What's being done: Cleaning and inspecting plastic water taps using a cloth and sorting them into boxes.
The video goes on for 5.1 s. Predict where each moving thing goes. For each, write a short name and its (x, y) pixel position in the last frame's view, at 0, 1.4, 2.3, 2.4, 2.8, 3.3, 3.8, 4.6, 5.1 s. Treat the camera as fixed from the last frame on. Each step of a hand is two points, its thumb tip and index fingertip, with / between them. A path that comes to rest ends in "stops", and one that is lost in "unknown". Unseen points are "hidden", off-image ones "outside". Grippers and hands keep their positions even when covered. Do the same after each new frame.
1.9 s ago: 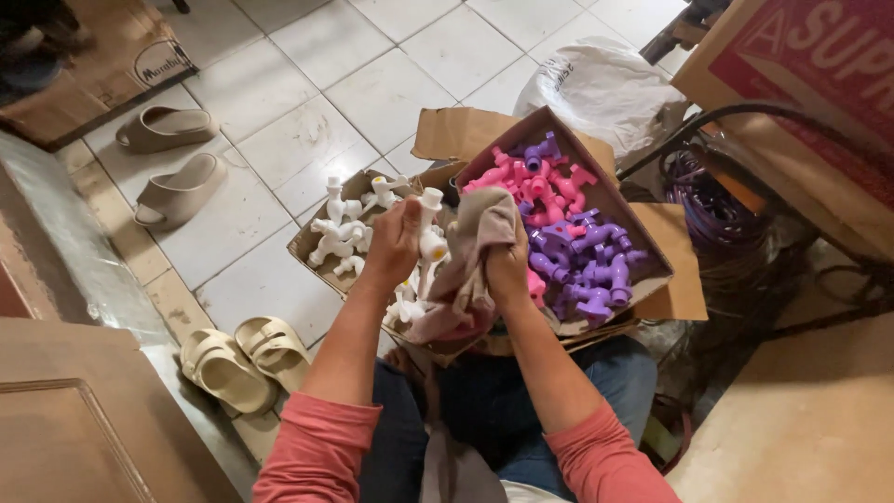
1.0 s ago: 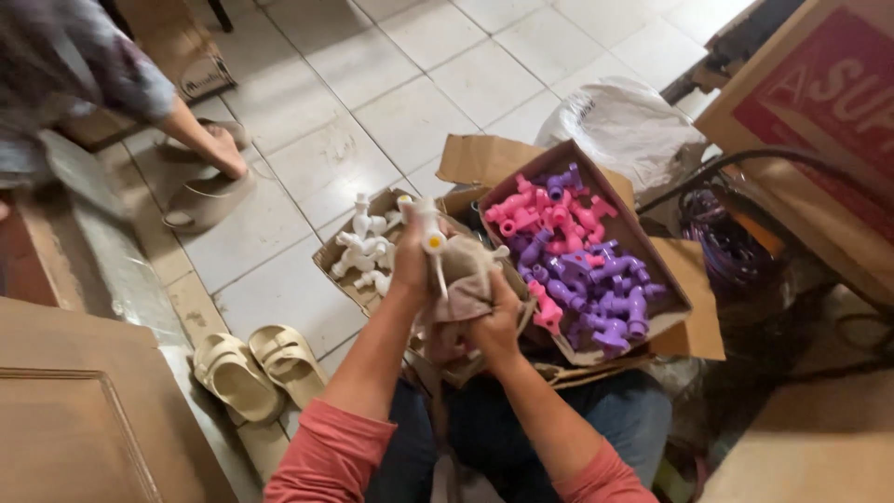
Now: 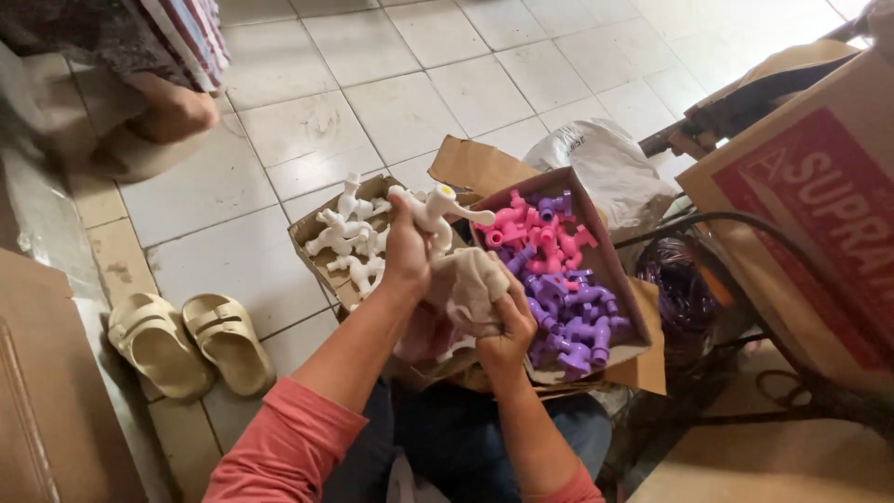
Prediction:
beige and pink cloth: (464, 296) (488, 350) (488, 360) (488, 358) (499, 288) (513, 292) (467, 296) (488, 295) (614, 367)
white plastic tap: (434, 210) (340, 273) hidden hidden hidden hidden hidden hidden hidden
white plastic tap: hidden hidden (361, 241) (372, 232) (513, 238) (465, 244) (466, 249) (464, 267) (450, 273)
left hand: (394, 204)/(419, 209) (332, 261)/(324, 259) (361, 246)/(352, 237) (381, 236)/(368, 227) (483, 248)/(475, 240) (432, 215)/(459, 228) (448, 217)/(458, 242) (464, 208)/(485, 248) (464, 214)/(488, 259)
right hand: (452, 302)/(479, 275) (520, 374)/(520, 356) (538, 380)/(523, 362) (537, 377)/(519, 359) (504, 277)/(528, 245) (479, 269)/(503, 258) (468, 286)/(481, 299) (484, 287)/(498, 285) (657, 344)/(711, 338)

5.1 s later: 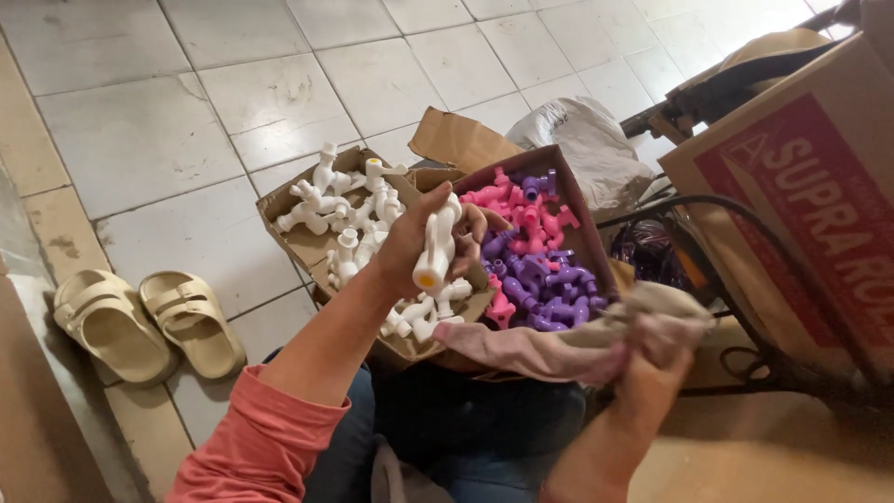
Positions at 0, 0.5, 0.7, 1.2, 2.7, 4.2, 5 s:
beige and pink cloth: (594, 342) (498, 268) (498, 250) (503, 302) (489, 320) (460, 249) (476, 286)
white plastic tap: (437, 247) (470, 304) (465, 277) (355, 248) hidden hidden hidden
white plastic tap: hidden hidden hidden hidden (315, 212) (433, 216) (352, 181)
left hand: (453, 185)/(477, 233) (466, 207)/(517, 217) (476, 213)/(491, 201) (365, 228)/(345, 216) (288, 208)/(295, 213) (439, 253)/(425, 252) (367, 231)/(353, 221)
right hand: (637, 321)/(688, 315) (474, 288)/(491, 241) (469, 258)/(482, 244) (538, 272)/(541, 267) (522, 302)/(525, 292) (476, 253)/(484, 242) (496, 262)/(492, 260)

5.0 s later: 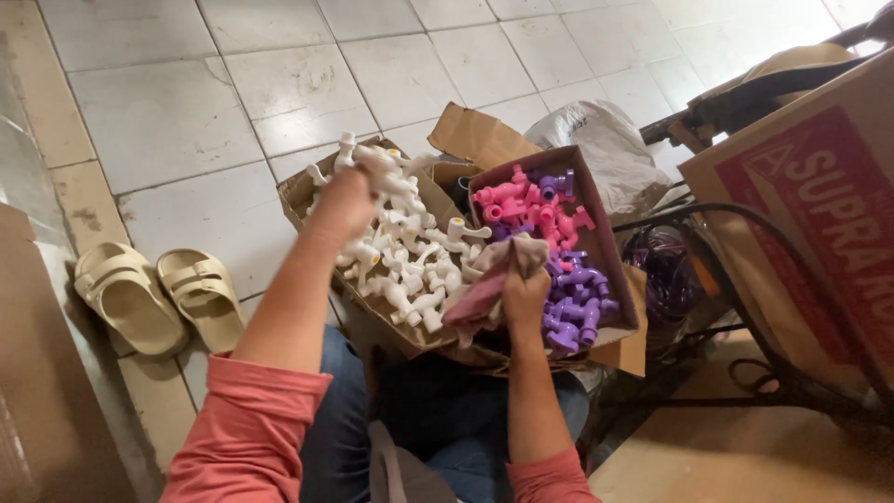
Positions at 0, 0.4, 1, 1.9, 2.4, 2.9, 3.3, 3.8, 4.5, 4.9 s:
beige and pink cloth: (492, 279) (501, 296) (498, 303) (495, 305) (501, 293) (472, 243) (451, 274) (474, 256) (520, 279) (458, 249)
white plastic tap: (377, 168) (336, 199) hidden hidden hidden hidden hidden hidden hidden hidden
white plastic tap: hidden hidden hidden (409, 206) (435, 164) (453, 207) (466, 205) (454, 192) (433, 200) (447, 208)
left hand: (389, 218)/(375, 208) (342, 221)/(313, 198) (377, 184)/(378, 181) (396, 219)/(402, 195) (444, 198)/(426, 147) (450, 175)/(452, 180) (440, 160)/(460, 181) (438, 171)/(444, 176) (390, 149)/(437, 160) (450, 180)/(457, 173)
right hand: (513, 256)/(508, 255) (530, 284)/(526, 285) (517, 301)/(514, 303) (511, 301)/(506, 300) (521, 284)/(517, 283) (469, 240)/(477, 215) (462, 237)/(465, 217) (456, 206)/(507, 211) (538, 283)/(548, 278) (442, 251)/(454, 244)

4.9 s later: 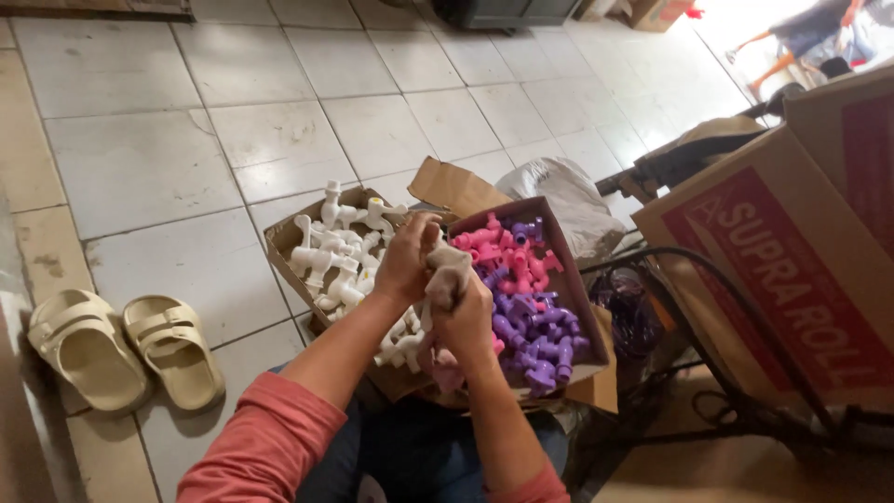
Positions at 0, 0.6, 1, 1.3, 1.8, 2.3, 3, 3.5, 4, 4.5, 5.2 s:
beige and pink cloth: (447, 286) (438, 284) (500, 336) (504, 357) (504, 363) (505, 365) (483, 285) (475, 276) (522, 284) (478, 271) (495, 270)
white plastic tap: (436, 249) (422, 247) (392, 233) (391, 240) hidden hidden hidden hidden hidden hidden hidden
white plastic tap: hidden hidden hidden hidden hidden (408, 256) (455, 278) (459, 266) (488, 265) (457, 273) (455, 261)
left hand: (438, 224)/(443, 218) (420, 205)/(428, 222) (374, 197)/(365, 213) (384, 244)/(385, 238) (390, 259)/(389, 263) (394, 266)/(404, 251) (463, 299)/(443, 275) (456, 279)/(453, 261) (473, 282)/(477, 257) (456, 254)/(437, 261) (460, 215)/(466, 272)
right hand: (432, 288)/(443, 282) (442, 279)/(422, 294) (547, 319)/(546, 319) (556, 350)/(560, 345) (556, 365)/(559, 354) (554, 361)/(554, 351) (481, 263)/(485, 263) (467, 265)/(466, 267) (502, 245)/(496, 246) (488, 235)/(473, 241) (475, 254)/(475, 241)

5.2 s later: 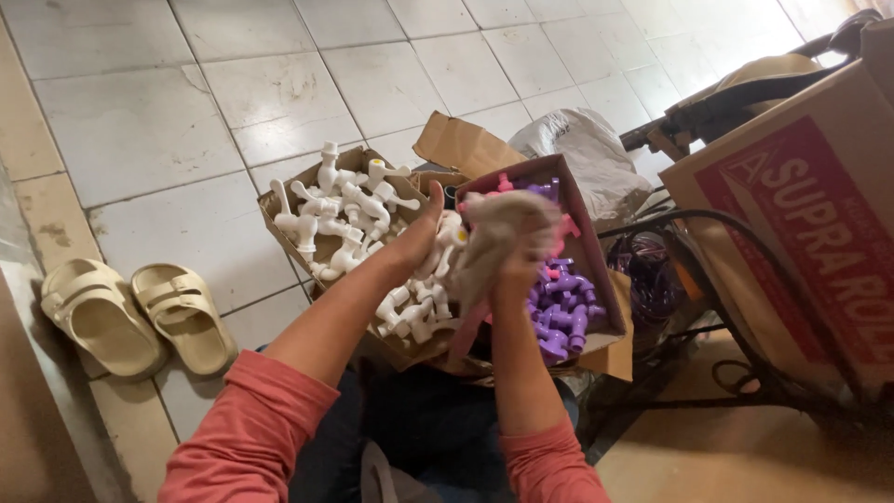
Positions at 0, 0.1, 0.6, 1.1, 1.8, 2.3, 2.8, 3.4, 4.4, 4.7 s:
beige and pink cloth: (496, 245) (442, 252) (477, 249) (442, 265) (441, 274) (465, 241) (466, 261) (494, 321) (497, 342) (497, 341)
white plastic tap: (450, 238) (430, 252) (443, 211) (435, 212) (441, 211) (445, 216) (424, 215) (367, 229) hidden hidden
left hand: (455, 186)/(462, 248) (484, 186)/(481, 246) (416, 163)/(441, 166) (406, 181)/(412, 181) (429, 203)/(409, 204) (427, 183)/(447, 180) (453, 233)/(420, 217) (363, 222)/(346, 205) (407, 263)/(405, 267) (409, 256)/(409, 256)
right hand: (474, 228)/(474, 213) (449, 235)/(442, 220) (489, 224)/(489, 220) (452, 239)/(468, 208) (450, 248)/(462, 230) (458, 232)/(466, 196) (483, 240)/(490, 223) (549, 293)/(535, 292) (542, 326)/(535, 319) (543, 330)/(545, 319)

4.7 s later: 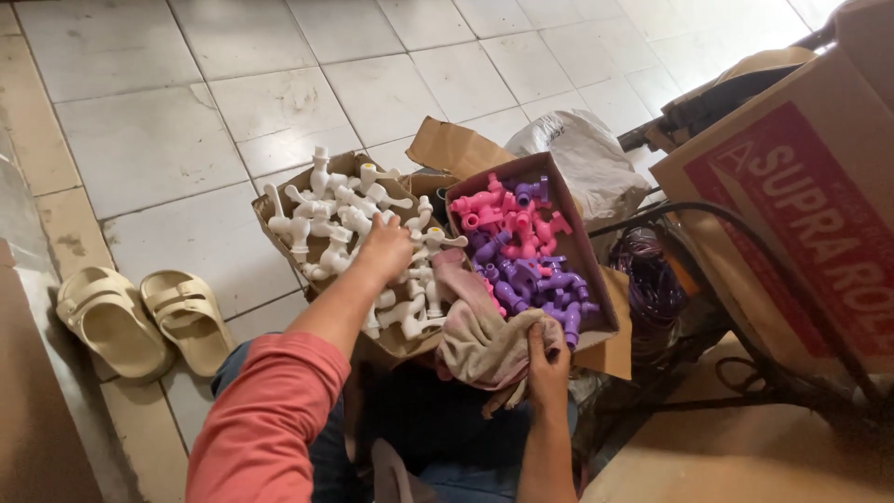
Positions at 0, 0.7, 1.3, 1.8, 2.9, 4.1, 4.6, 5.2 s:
beige and pink cloth: (489, 338) (457, 267) (448, 237) (469, 268) (471, 274) (445, 252) (474, 283) (495, 326)
white plastic tap: (415, 245) (430, 226) (432, 246) (436, 257) (454, 230) (445, 210) (401, 209) hidden
left hand: (405, 258)/(405, 258) (433, 262)/(421, 195) (443, 279)/(458, 259) (415, 290)/(435, 267) (442, 262)/(455, 222) (440, 206)/(431, 205) (402, 206)/(376, 183) (392, 300)/(396, 292)
right hand: (533, 325)/(536, 315) (454, 233)/(437, 247) (435, 238)/(437, 238) (503, 216)/(494, 216) (483, 229)/(492, 230) (460, 226)/(453, 200) (519, 256)/(524, 237) (564, 312)/(564, 301)

